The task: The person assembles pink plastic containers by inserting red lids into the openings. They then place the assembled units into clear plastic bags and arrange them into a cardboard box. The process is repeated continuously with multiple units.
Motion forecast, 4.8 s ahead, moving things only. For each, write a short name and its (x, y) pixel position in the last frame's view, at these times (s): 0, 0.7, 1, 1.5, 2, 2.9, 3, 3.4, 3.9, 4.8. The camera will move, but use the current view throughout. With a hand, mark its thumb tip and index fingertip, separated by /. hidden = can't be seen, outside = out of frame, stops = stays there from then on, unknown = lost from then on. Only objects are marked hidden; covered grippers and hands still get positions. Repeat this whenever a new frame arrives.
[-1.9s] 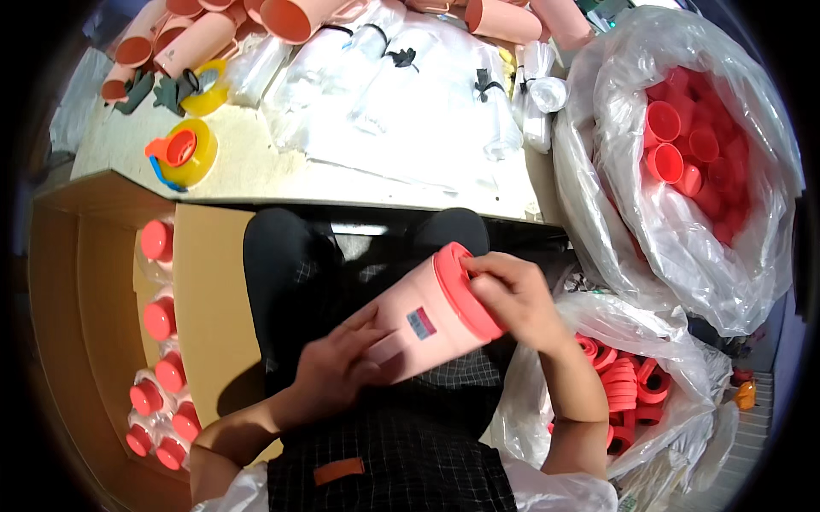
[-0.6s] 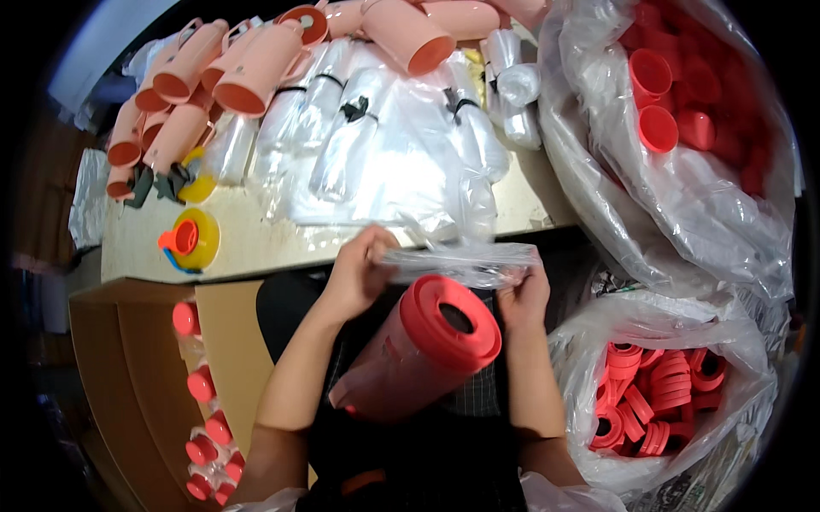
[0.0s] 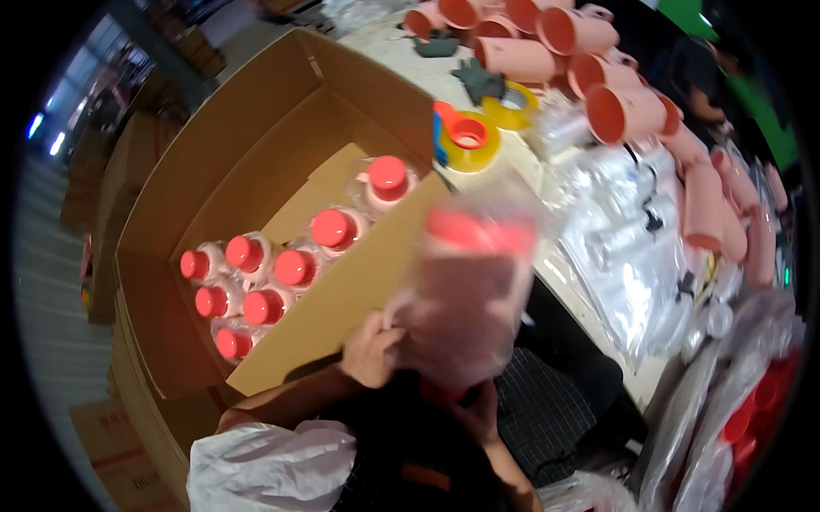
pink flask body: (461, 307) (277, 243) (282, 235) stops
pink flask body: (703, 205) (703, 205) (704, 211) (571, 390) (503, 386) (519, 406) (549, 369) (535, 373) (538, 389) (504, 409)
red cup cap: hidden hidden hidden hidden hidden (581, 475) (616, 440) hidden hidden hidden
clear plastic bag: (469, 275) (279, 245) (286, 235) stops
left hand: (394, 347)/(401, 323) (270, 267)/(263, 262) (316, 264)/(310, 244) (570, 342)/(570, 341) (489, 354)/(485, 352) (487, 352)/(505, 359) (488, 331)/(499, 331) (590, 390)/(561, 351) (525, 382)/(540, 345) (491, 392)/(509, 382)
right hand: (437, 398)/(461, 362) (631, 264)/(650, 254) (715, 226)/(719, 231) (619, 362)/(615, 353) (727, 419)/(739, 429) (566, 483)/(605, 476) (625, 443)/(647, 429) (533, 432)/(530, 414) outside/(582, 511) (538, 464)/(575, 428)

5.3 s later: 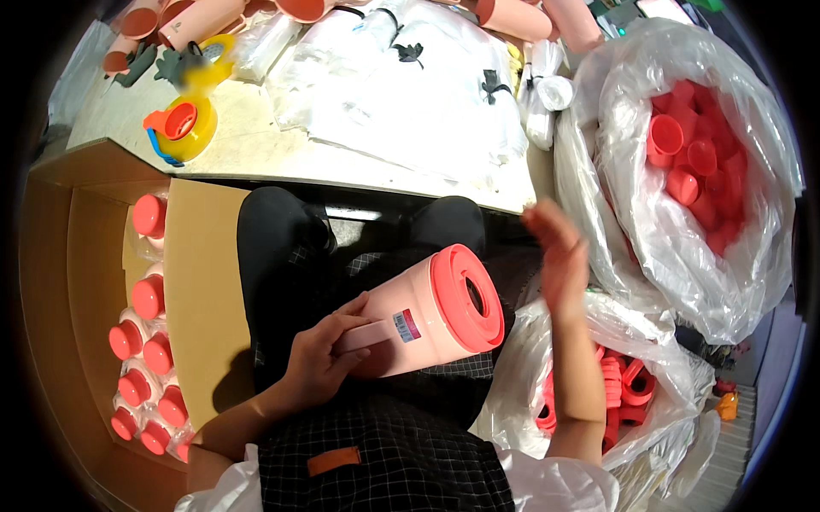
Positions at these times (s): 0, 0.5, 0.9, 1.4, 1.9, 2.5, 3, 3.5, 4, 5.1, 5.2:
pink flask body: (404, 323) (384, 324) (387, 308) (387, 308) (387, 308) (117, 268) (137, 289) (127, 278) stops
pink flask body: (311, 6) (311, 6) (311, 6) (311, 6) (311, 6) (311, 6) (311, 6) (287, 102) (310, 180) (345, 218) (339, 221)
red ring base lid: (469, 298) (469, 304) (464, 280) (464, 280) (464, 280) (71, 210) hidden hidden hidden hidden hidden
red cup cap: hidden hidden hidden hidden hidden (166, 342) (125, 293) (115, 282) stops
red cup cap: hidden hidden hidden hidden hidden hidden hidden hidden (670, 143) (465, 279) (454, 289)
clear plastic bag: hidden hidden (418, 164) (450, 174) (462, 220) (110, 258) (140, 285) (130, 274) stops
left hand: (362, 351)/(368, 324) (462, 190)/(468, 183) (416, 140)/(415, 139) (420, 157)/(426, 172) (409, 206)/(409, 181) (143, 337)/(152, 319) (145, 311)/(154, 314) (279, 178)/(275, 138) (243, 184)/(251, 154) (255, 221)/(269, 194) (241, 211)/(259, 182)
right hand: (572, 235)/(533, 210) (454, 270)/(443, 242) (454, 227)/(452, 222) (480, 198)/(473, 201) (514, 259)/(505, 258) (223, 372)/(186, 322) (313, 67)/(336, 36) (324, 96)/(326, 50) (671, 152)/(696, 154) (495, 279)/(484, 258) (480, 291)/(473, 270)

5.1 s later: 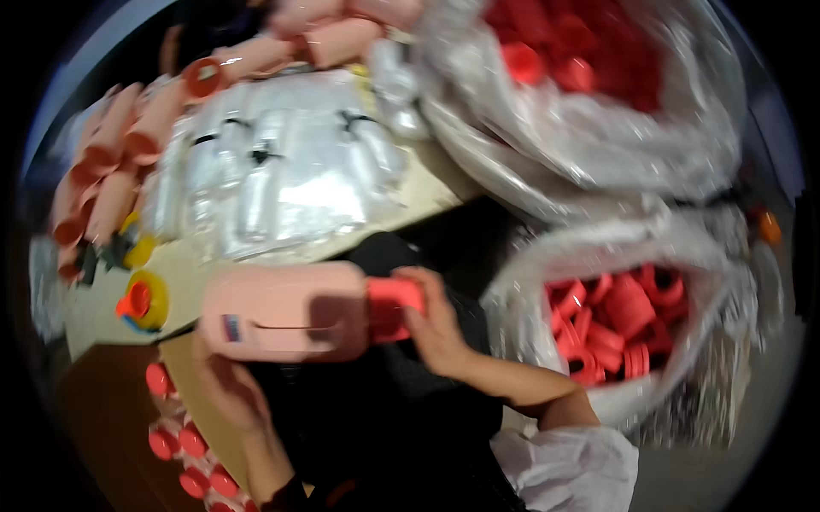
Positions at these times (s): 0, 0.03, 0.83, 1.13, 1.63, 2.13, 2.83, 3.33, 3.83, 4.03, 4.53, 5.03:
pink flask body: (284, 312) (283, 317) (342, 348) (324, 348) (363, 368) (357, 377) (369, 370) (354, 356) (346, 357) (346, 357) (347, 363) (340, 367)
red ring base lid: hidden hidden (560, 297) (427, 312) (387, 316) (389, 332) (406, 321) (392, 316) (391, 307) (391, 307) (384, 307) (407, 310)
clear plastic bag: hidden hidden hidden hidden hidden hidden hidden (327, 191) (340, 189) (354, 212) (335, 248) (362, 281)
left hand: (213, 356)/(214, 331) (199, 355)/(202, 328) (293, 361)/(290, 342) (275, 371)/(283, 359) (334, 388)/(330, 364) (341, 399)/(336, 378) (349, 398)/(338, 372) (338, 209)/(336, 209) (333, 220)/(347, 230) (332, 240)/(338, 250) (320, 256)/(328, 253) (324, 302)/(313, 277)
right hand: (418, 295)/(403, 281) (412, 312)/(400, 296) (562, 314)/(577, 285) (449, 306)/(461, 284) (404, 365)/(383, 306) (397, 375)/(377, 326) (411, 277)/(372, 237) (383, 314)/(358, 275) (379, 227)/(381, 230) (390, 239)/(394, 234) (377, 262)/(387, 211) (430, 275)/(432, 271)

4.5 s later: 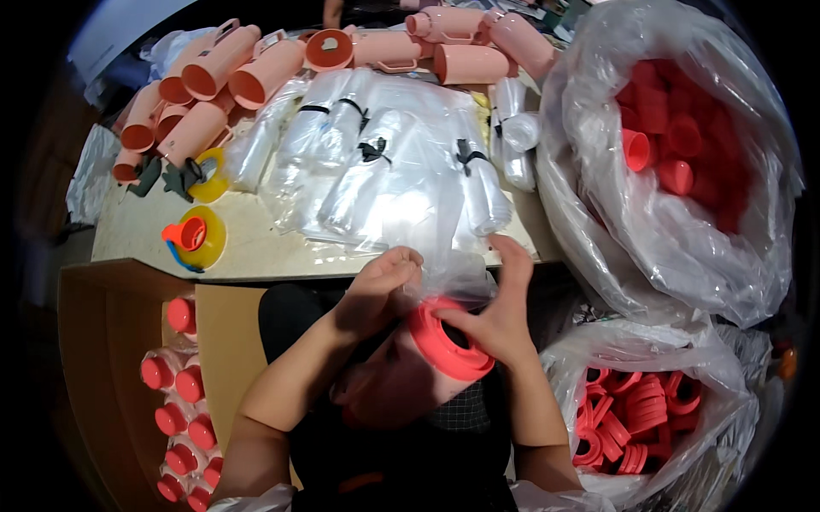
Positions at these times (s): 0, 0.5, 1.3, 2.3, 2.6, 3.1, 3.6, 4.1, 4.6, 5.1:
pink flask body: (395, 375) (388, 377) (138, 313) (162, 309) stops
pink flask body: (471, 64) (471, 64) (471, 64) (480, 49) (443, 162) (400, 381) (382, 344) (376, 324) (373, 327) (392, 339)
red cup cap: hidden hidden (123, 312) (154, 307) stops
red cup cap: hidden hidden hidden hidden (647, 124) (660, 166) (491, 365) (490, 357) (464, 401) hidden
clear plastic bag: (448, 271) (458, 309) (142, 313) hidden hidden (164, 317) stops
left hand: (414, 268)/(422, 267) (399, 311)/(397, 283) (153, 343)/(150, 343) (238, 297)/(226, 279) (314, 266)/(273, 214) (334, 354)/(340, 356) (313, 333)/(330, 330) (302, 337)/(312, 331) (272, 356)/(289, 351) (335, 322)/(338, 306)
right hand: (461, 292)/(491, 249) (498, 320)/(501, 318) (225, 416)/(187, 364) (496, 77)/(495, 67) (503, 170)/(503, 171) (622, 147)/(638, 143) (515, 322)/(481, 284) (496, 328)/(484, 305) (454, 358)/(435, 348) (534, 392)/(540, 381)

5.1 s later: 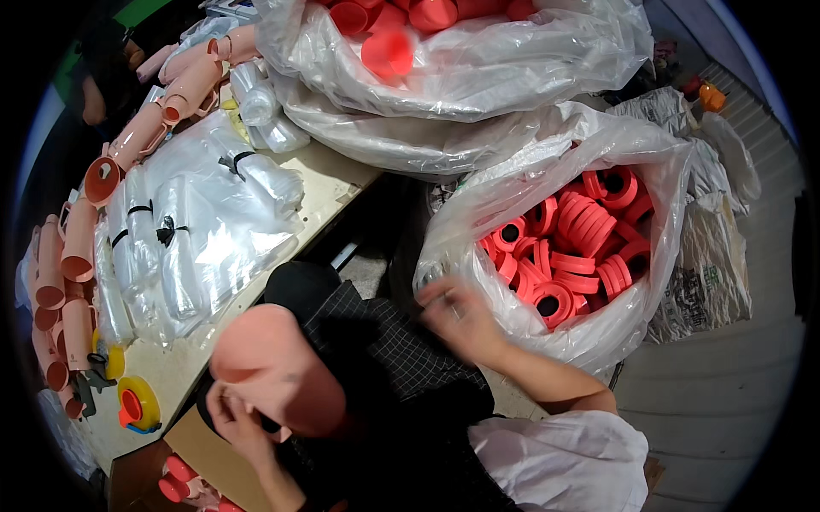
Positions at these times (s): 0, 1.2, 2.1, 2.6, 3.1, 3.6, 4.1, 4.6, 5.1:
pink flask body: (278, 369) (316, 383) (327, 391) (326, 381) (324, 388) (321, 390) (321, 390) (262, 394) outside
red ring base lid: hidden (349, 295) (295, 362) (285, 355) (303, 335) (291, 335) (291, 335) (200, 378) hidden
clear plastic bag: hidden hidden hidden hidden (222, 252) (237, 263) (259, 275) (230, 401) outside
left hand: (231, 393)/(226, 379) (284, 417)/(279, 404) (323, 427)/(307, 411) (320, 429)/(299, 411) (235, 261)/(233, 263) (222, 271)/(236, 282) (228, 320)/(233, 319) (292, 454)/(273, 448) outside
right hand: (431, 310)/(429, 296) (362, 307)/(358, 271) (332, 376)/(307, 339) (303, 341)/(292, 325) (292, 314)/(278, 304) (262, 275)/(268, 270) (332, 230)/(339, 235) (337, 432)/(314, 410) outside

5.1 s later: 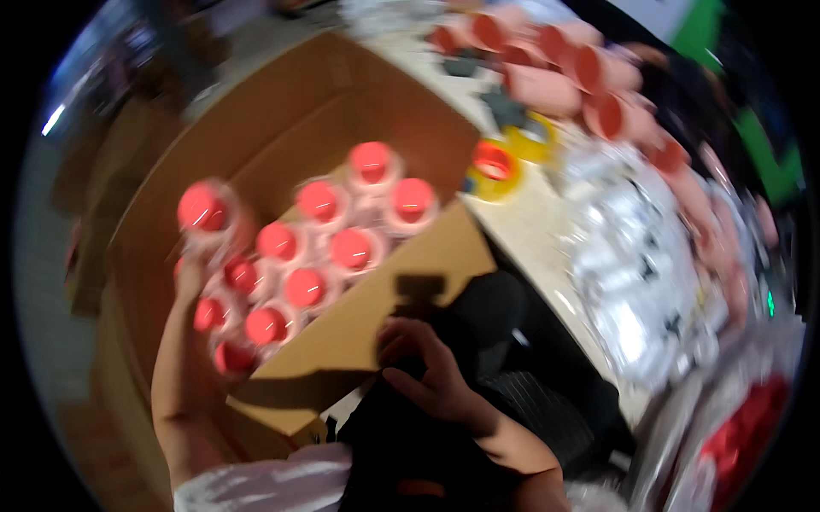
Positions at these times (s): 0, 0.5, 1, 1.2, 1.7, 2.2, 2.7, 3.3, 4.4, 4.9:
pink flask body: (218, 224) (241, 237) (282, 234) (282, 234) (282, 234) hidden hidden hidden hidden hidden
pink flask body: (621, 118) (621, 118) (621, 118) (621, 118) (621, 118) (621, 118) (599, 93) (602, 332) (606, 410) (569, 433)
red cup cap: (202, 207) (229, 217) (273, 232) (273, 232) (273, 232) hidden hidden hidden hidden hidden
red cup cap: (721, 429) (721, 429) (721, 429) (721, 429) (721, 429) (721, 429) (721, 429) (700, 438) (533, 437) hidden
clear plastic bag: (222, 227) (243, 235) (285, 231) (285, 231) (285, 231) hidden hidden hidden hidden hidden
roll of clear bags with black bow tie: (624, 269) (625, 275) (648, 291) (630, 271) (613, 251) (610, 246) (616, 243) stops
left hand: (204, 257)/(206, 252) (246, 225)/(234, 211) (595, 211)/(591, 180) (593, 208)/(590, 179) (596, 195)/(599, 180) (598, 159)/(602, 147) (591, 92)/(580, 88) (537, 276)/(548, 277) (587, 309)/(591, 296) (540, 396)/(550, 362)
right hand: (388, 372)/(391, 323) (612, 265)/(649, 276) (653, 298)/(648, 279) (636, 277)/(649, 267) (600, 252)/(637, 249) (593, 252)/(631, 247) (617, 249)/(644, 250) (694, 429)/(705, 435) (533, 438)/(543, 418) outside

